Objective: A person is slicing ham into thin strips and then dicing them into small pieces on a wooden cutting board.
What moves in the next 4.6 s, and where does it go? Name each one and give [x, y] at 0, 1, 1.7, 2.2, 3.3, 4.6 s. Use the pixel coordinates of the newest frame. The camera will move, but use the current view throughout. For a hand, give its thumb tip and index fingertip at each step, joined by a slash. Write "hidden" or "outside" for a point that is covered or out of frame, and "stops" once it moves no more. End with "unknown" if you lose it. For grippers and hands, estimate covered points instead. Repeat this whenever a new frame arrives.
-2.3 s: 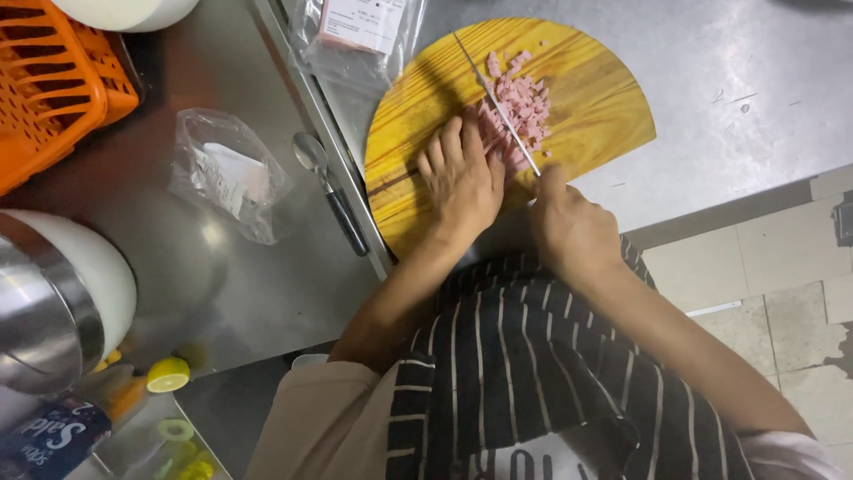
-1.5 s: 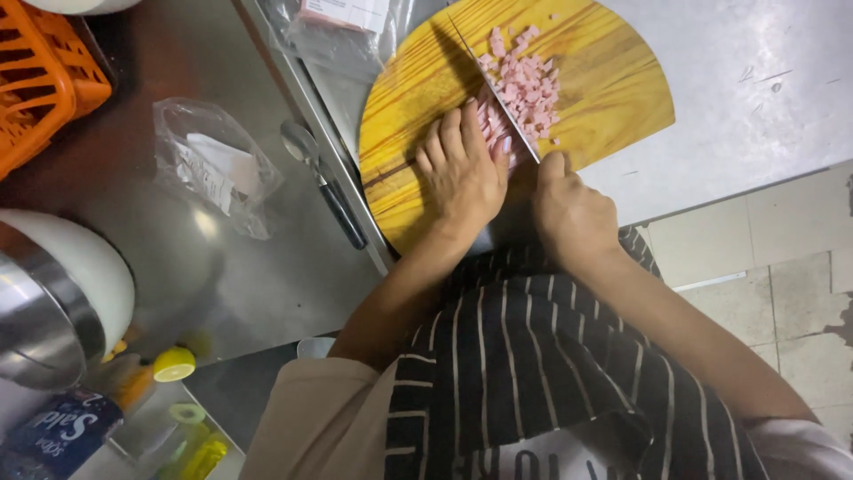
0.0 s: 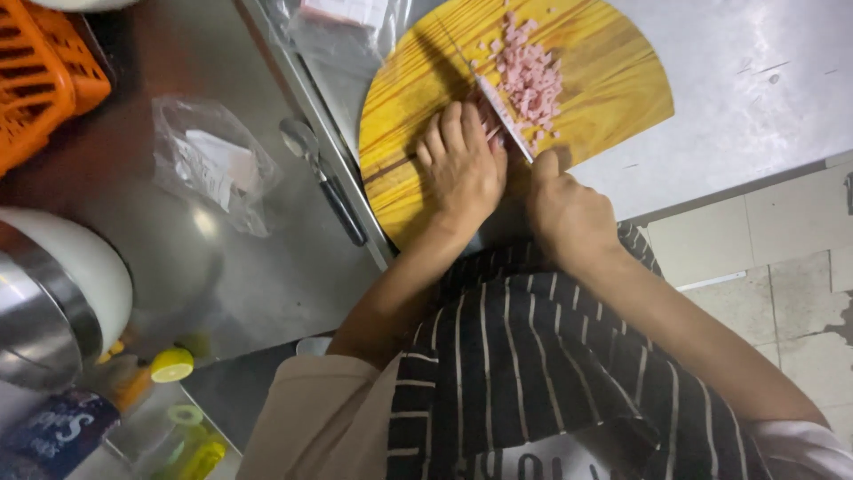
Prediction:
chef's knife with white handle: [500, 112] [498, 119] [490, 108] [493, 115] [490, 113] [596, 144]
bunch of ham strips: [485, 127] [483, 136] [478, 123] [480, 135] [479, 131] [467, 160]
left hand: [497, 141]/[469, 102] [492, 144]/[455, 105] [493, 139]/[465, 102] [488, 154]/[463, 108] [492, 142]/[462, 105] [591, 183]/[615, 123]
right hand: [549, 191]/[564, 159] [542, 203]/[549, 189] [538, 181]/[544, 169] [536, 198]/[549, 178] [543, 191]/[544, 180] [627, 206]/[658, 146]

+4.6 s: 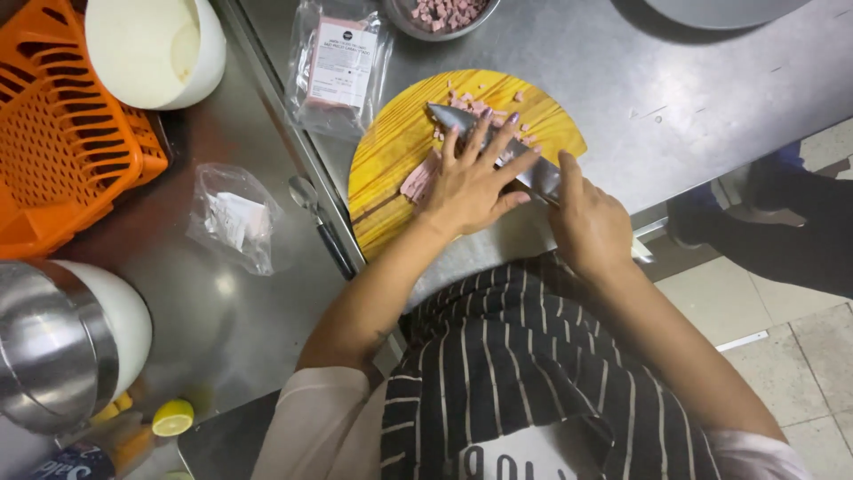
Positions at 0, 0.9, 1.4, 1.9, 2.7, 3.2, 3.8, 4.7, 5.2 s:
chef's knife with white handle: [522, 161] [581, 208] [573, 221] [580, 210] [534, 215] [522, 211] [469, 198] [466, 194] [461, 194]
bunch of ham strips: [422, 180] [422, 180] [422, 180] [422, 180] [442, 191] stops
left hand: [530, 196]/[539, 149] [547, 228]/[564, 169] [532, 210]/[554, 156] [474, 122]/[497, 107] [464, 238]/[414, 178] [463, 222]/[416, 165] [458, 224]/[427, 170] [465, 217]/[432, 162] [464, 219]/[423, 165]
right hand: [559, 209]/[565, 155] [604, 237]/[582, 238] [599, 257]/[578, 250] [612, 276]/[604, 262] [574, 269]/[573, 252] [562, 268]/[560, 249] [508, 258]/[510, 247] [507, 243]/[507, 245] [496, 249]/[500, 245]

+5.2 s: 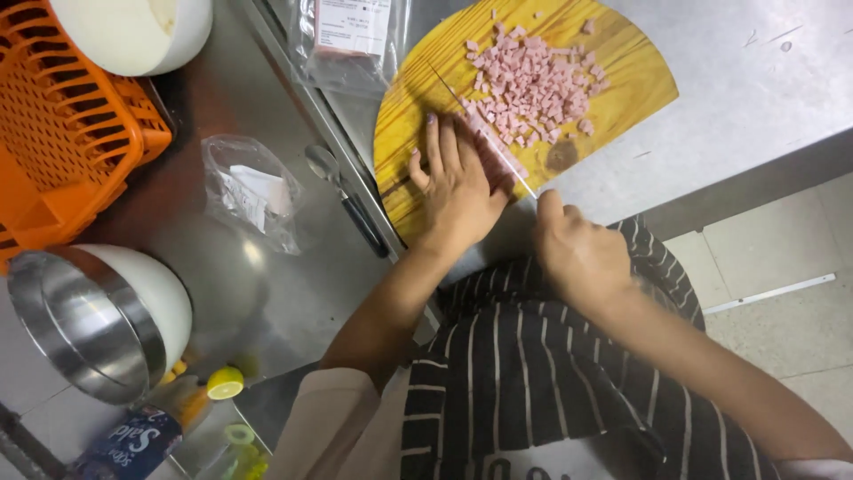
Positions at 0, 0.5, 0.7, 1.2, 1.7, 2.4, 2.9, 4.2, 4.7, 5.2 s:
chef's knife with white handle: [507, 160] [507, 164] [500, 154] [512, 114] [584, 144] [592, 205] [608, 122] [577, 123] [580, 120] [577, 129]
yellow wooden cutting board: [517, 99] [517, 99] [517, 99] [517, 99] [517, 99] [517, 99] [518, 110] [583, 49] stops
bunch of ham strips: [488, 155] [490, 156] [487, 153] [485, 154] [455, 151] [483, 165] [480, 165] [548, 131] [557, 132] [559, 128]
pile of diced ham: [534, 83] [534, 83] [534, 83] [536, 81] [596, 25] stops
left hand: [507, 186]/[458, 124] [499, 193]/[463, 130] [504, 185]/[464, 124] [508, 181]/[460, 120] [566, 184]/[582, 125] [490, 168]/[458, 109] [447, 182]/[378, 142] [585, 156]/[517, 96] [589, 136]/[549, 105] [590, 127]/[547, 104]
right hand: [548, 227]/[554, 222] [557, 227]/[556, 224] [551, 214]/[551, 213] [541, 180]/[559, 175] [613, 202]/[629, 194] [615, 280]/[627, 268] [637, 222]/[646, 204] [664, 180]/[659, 160] [669, 167]/[658, 155] [666, 169]/[664, 163]

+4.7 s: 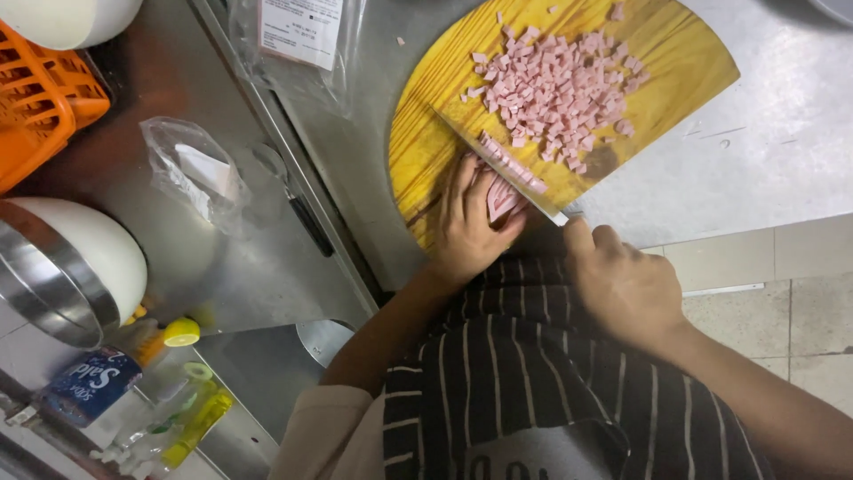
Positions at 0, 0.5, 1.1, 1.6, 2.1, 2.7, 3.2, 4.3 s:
chef's knife with white handle: [522, 187] [521, 189] [513, 178] [513, 184] [517, 193] [506, 178] [534, 116] [590, 237]
yellow wooden cutting board: [546, 101] [546, 101] [546, 101] [546, 101] [546, 101] [546, 101] [546, 101] [537, 133]
left hand: [526, 205]/[493, 170] [526, 203]/[490, 170] [522, 206]/[487, 165] [520, 212]/[483, 174] [520, 207]/[486, 175] [516, 201]/[484, 173] [514, 228]/[471, 181] [474, 150]/[458, 119]
right hand: [588, 255]/[583, 238] [588, 252]/[588, 244] [572, 231]/[577, 233] [561, 245]/[570, 241] [566, 255]/[574, 254] [559, 227]/[564, 225] [573, 188]/[593, 182] [604, 303]/[615, 293]

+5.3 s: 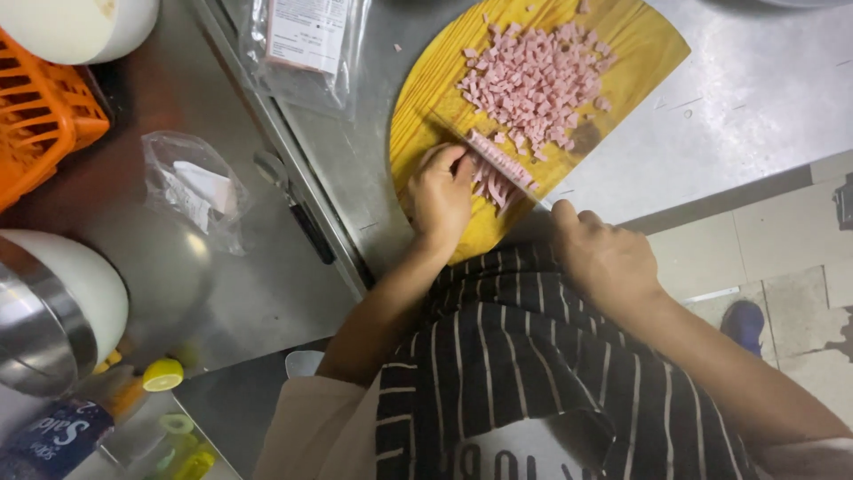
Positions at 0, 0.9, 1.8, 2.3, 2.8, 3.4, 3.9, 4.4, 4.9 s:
chef's knife with white handle: [520, 184] [507, 154] [492, 155] [489, 172] [487, 161] [475, 157] [476, 176] stops
bunch of ham strips: [492, 177] [485, 176] [486, 177] [484, 183] [476, 176] [478, 180] [474, 185] [465, 183] [466, 189]
left hand: [469, 159]/[467, 151] [466, 157]/[464, 137] [469, 163]/[468, 153] [464, 166]/[467, 160] [456, 168]/[458, 150] [462, 171]/[466, 164] [457, 173]/[458, 168] [441, 178]/[440, 172] [436, 187]/[434, 181]
right hand: [570, 243]/[575, 234] [551, 210]/[555, 208] [536, 204]/[537, 198] [541, 225]/[546, 220] [533, 215]/[541, 206] [524, 211]/[525, 201] [530, 223]/[529, 213] [524, 237]/[528, 229] [519, 237]/[524, 231]

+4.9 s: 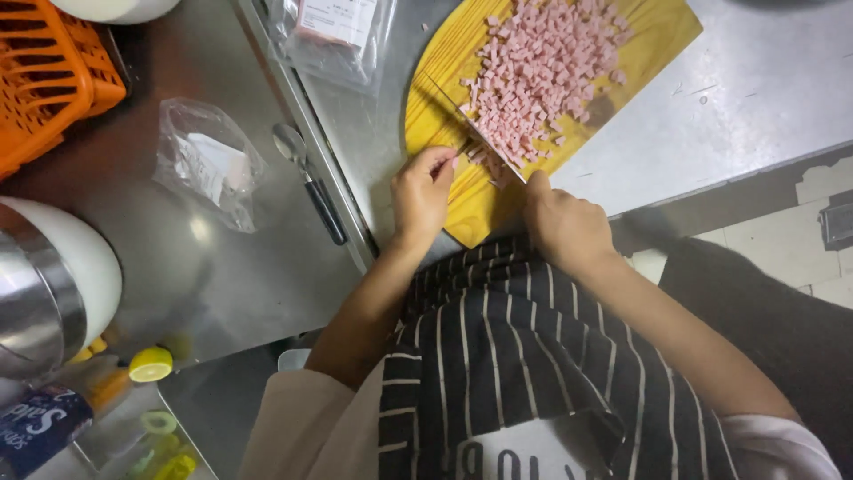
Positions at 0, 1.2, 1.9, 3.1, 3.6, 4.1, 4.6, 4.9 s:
chef's knife with white handle: [493, 149] [473, 160] [493, 153] [485, 172] [489, 152] [526, 167] [717, 140] [734, 44]
left hand: [455, 159]/[454, 152] [468, 168]/[468, 167] [473, 94]/[461, 45] [470, 131]/[447, 74] [443, 142]/[406, 84] [541, 148]/[546, 145] [487, 118]/[495, 93] [494, 176]/[471, 129]
right hand: [537, 209]/[542, 203] [524, 203]/[525, 197] [542, 205]/[552, 192] [538, 208]/[539, 198] [539, 211]/[541, 196] [551, 209]/[570, 189] [745, 219]/[744, 234] [722, 111]/[735, 108]

